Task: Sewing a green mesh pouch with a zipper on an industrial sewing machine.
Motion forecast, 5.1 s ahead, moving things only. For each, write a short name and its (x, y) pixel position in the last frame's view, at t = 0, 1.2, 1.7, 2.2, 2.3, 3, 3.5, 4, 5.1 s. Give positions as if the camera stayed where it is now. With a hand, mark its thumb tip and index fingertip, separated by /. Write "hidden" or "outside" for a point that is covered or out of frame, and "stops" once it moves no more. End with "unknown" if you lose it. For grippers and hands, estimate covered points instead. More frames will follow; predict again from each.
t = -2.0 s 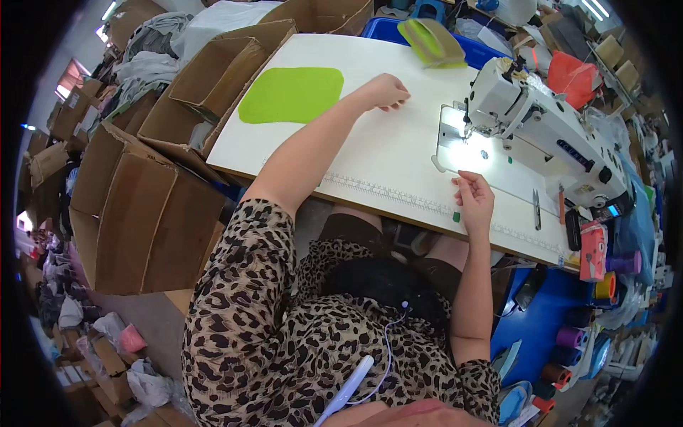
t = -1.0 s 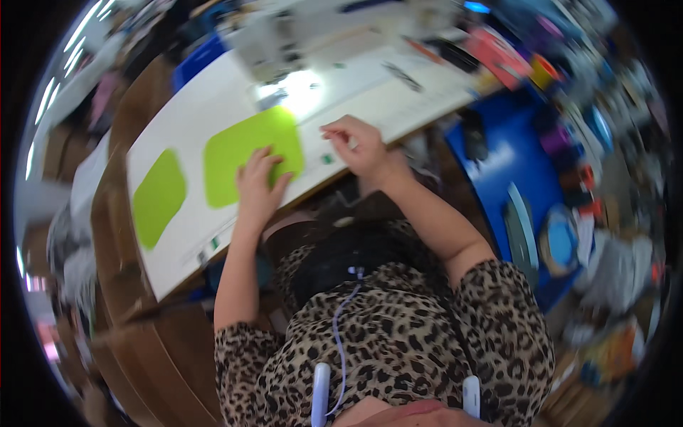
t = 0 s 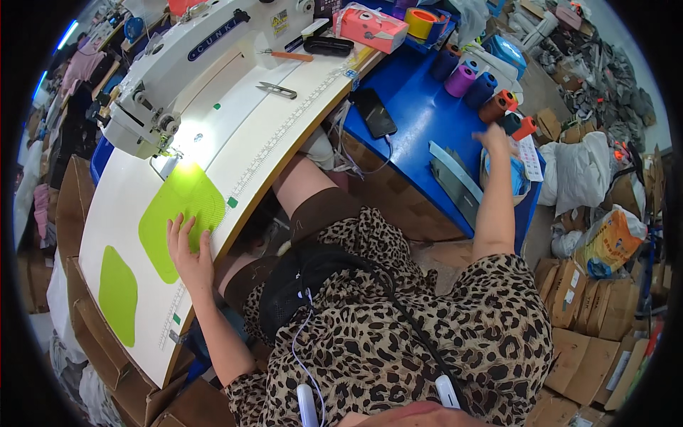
green mesh zipper pouch with beige trim: hidden (196, 193) (256, 247) (252, 251) (255, 254) (262, 268) (265, 270) (265, 273) (264, 275)
left hand: (202, 234)/(192, 221) (147, 247)/(150, 216) (242, 292)/(228, 257) (241, 254)/(237, 241) (247, 257)/(241, 247) (259, 272)/(252, 263) (268, 277)/(258, 271) (270, 284)/(255, 281) (261, 289)/(254, 287)
right hand: (474, 136)/(489, 127) (300, 156)/(254, 178) (283, 208)/(242, 195) (289, 241)/(256, 232) (283, 242)/(263, 234) (269, 250)/(253, 251) (269, 265)/(250, 258) (273, 269)/(259, 260) (275, 271)/(275, 265)

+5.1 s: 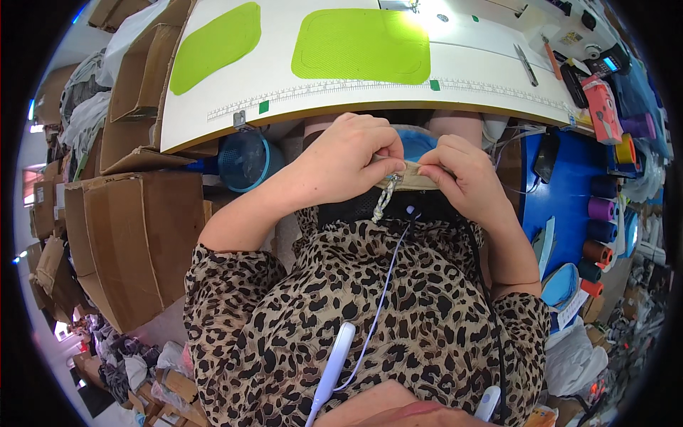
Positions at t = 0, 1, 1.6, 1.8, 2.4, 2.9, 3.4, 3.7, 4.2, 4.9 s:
green mesh zipper pouch with beige trim: (411, 162) (410, 159) (407, 161) (408, 158) (408, 106) (387, 107) (417, 106) (409, 104) (415, 140) (412, 158)
left hand: (395, 168)/(392, 160) (401, 171)/(393, 161) (397, 143)/(394, 145) (410, 135)/(404, 136) (297, 90)/(345, 83) (291, 85)/(313, 72) (337, 91)/(345, 61) (323, 84)/(332, 60) (400, 124)/(414, 87) (391, 176)/(392, 159)
right hand: (423, 170)/(429, 166) (421, 173)/(434, 169) (421, 154)/(422, 152) (422, 148)/(417, 143) (498, 90)/(480, 82) (486, 108)/(464, 91) (490, 111)/(473, 92) (489, 110)/(470, 93) (428, 148)/(430, 139) (429, 176)/(433, 168)

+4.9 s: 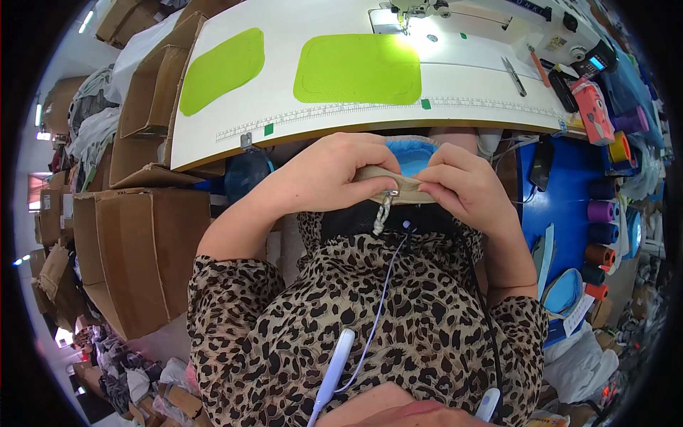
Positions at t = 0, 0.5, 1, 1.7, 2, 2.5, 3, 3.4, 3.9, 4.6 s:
green mesh zipper pouch with beige trim: (403, 173) (397, 184) (311, 99) (310, 135) (314, 129) (324, 129) stops
left hand: (385, 190)/(386, 175) (379, 182)/(375, 178) (347, 56)/(340, 55) (366, 105)/(355, 98) (375, 95)/(363, 87) (382, 95)/(366, 88) (376, 96)/(361, 88) (378, 99)/(363, 90) (381, 97)/(363, 86) (380, 100)/(365, 94)
right hand: (420, 189)/(424, 181) (420, 184)/(421, 182) (385, 96)/(381, 78) (375, 139)/(375, 133) (380, 140)/(381, 134) (393, 143)/(394, 137) (392, 147)/(388, 134) (390, 151)/(387, 139) (396, 152)/(394, 144) (396, 149)/(396, 138)

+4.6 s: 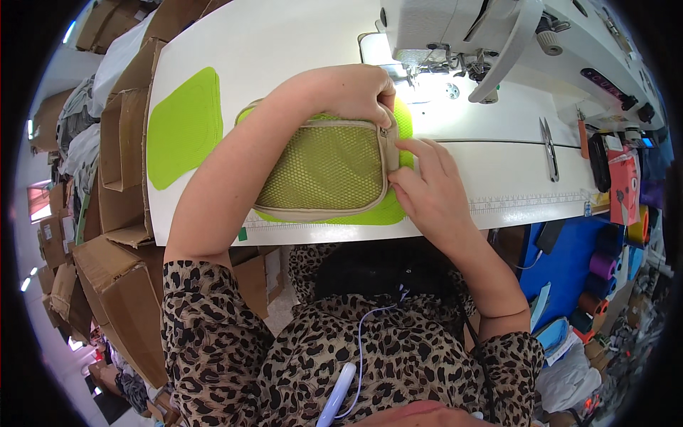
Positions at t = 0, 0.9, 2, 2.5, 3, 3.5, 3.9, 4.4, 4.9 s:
lime green mesh fabric panel: (374, 216) (374, 216) (374, 216) (374, 216) (374, 190) (374, 197) (373, 198) stops
green mesh zipper pouch with beige trim: (320, 164) (322, 167) (332, 162) (330, 162) (332, 142) (329, 152) (329, 152) (324, 150) (324, 146)
left hand: (388, 128)/(372, 116) (388, 116)/(367, 104) (395, 114)/(384, 87) (393, 117)/(383, 104) (393, 92)/(387, 81) (392, 100)/(388, 84) (392, 100)/(388, 85) (382, 99)/(386, 85) (388, 94)/(389, 80)
right hand: (401, 186)/(402, 176) (402, 199)/(400, 181) (406, 192)/(403, 172) (409, 184)/(403, 171) (412, 159)/(407, 151) (412, 172)/(404, 159) stops

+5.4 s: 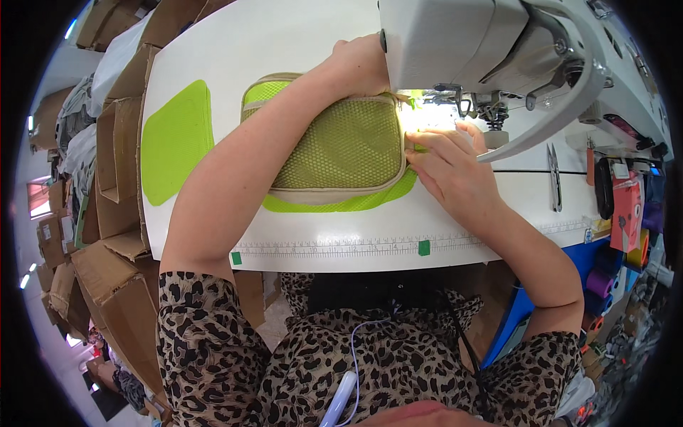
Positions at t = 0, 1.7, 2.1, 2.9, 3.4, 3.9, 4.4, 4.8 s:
lime green mesh fabric panel: (371, 200) (372, 192) (372, 193) (374, 178) (372, 172) (397, 170) (398, 174) (410, 167)
green mesh zipper pouch with beige trim: (333, 143) (333, 131) (333, 134) (334, 119) (325, 120) (305, 114) (303, 119) (307, 115)
left hand: (400, 91)/(402, 64) (410, 73)/(419, 57) (405, 73)/(407, 60) (414, 68)/(436, 41) (380, 63)/(395, 47) (371, 167)/(406, 136) (369, 171)/(396, 144) (384, 168)/(404, 141)
right hand: (416, 167)/(414, 158) (418, 162)/(414, 153) (417, 165)/(413, 155) (415, 146)/(417, 143) (409, 142)/(408, 134) (420, 165)/(420, 155) (418, 182)/(415, 168) (417, 186)/(422, 159)

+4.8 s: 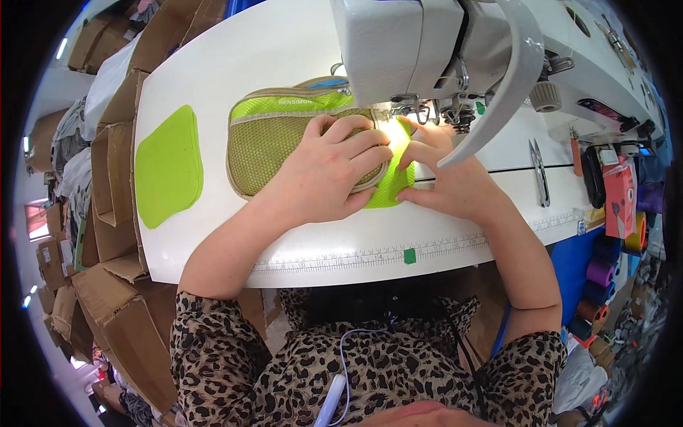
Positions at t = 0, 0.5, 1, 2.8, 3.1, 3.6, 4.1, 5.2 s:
lime green mesh fabric panel: (394, 179) (392, 182) (385, 183) (385, 177) (386, 177) (384, 179) (387, 194) (404, 166)
green mesh zipper pouch with beige trim: (290, 137) (291, 139) (289, 134) (298, 118) (290, 118) (287, 128) (300, 136) (294, 144)
left hand: (368, 183)/(385, 155) (372, 182)/(386, 158) (362, 181)/(382, 151) (364, 154)/(380, 148) (371, 155)/(385, 146) (374, 150)/(376, 145) (377, 191)/(378, 173) (371, 201)/(385, 162)
right hand: (402, 197)/(405, 171) (406, 196)/(405, 171) (403, 193)/(405, 179) (380, 147)/(381, 136) (381, 147)/(389, 138) (389, 147)/(400, 143) (396, 182)/(403, 177) (404, 201)/(400, 188)

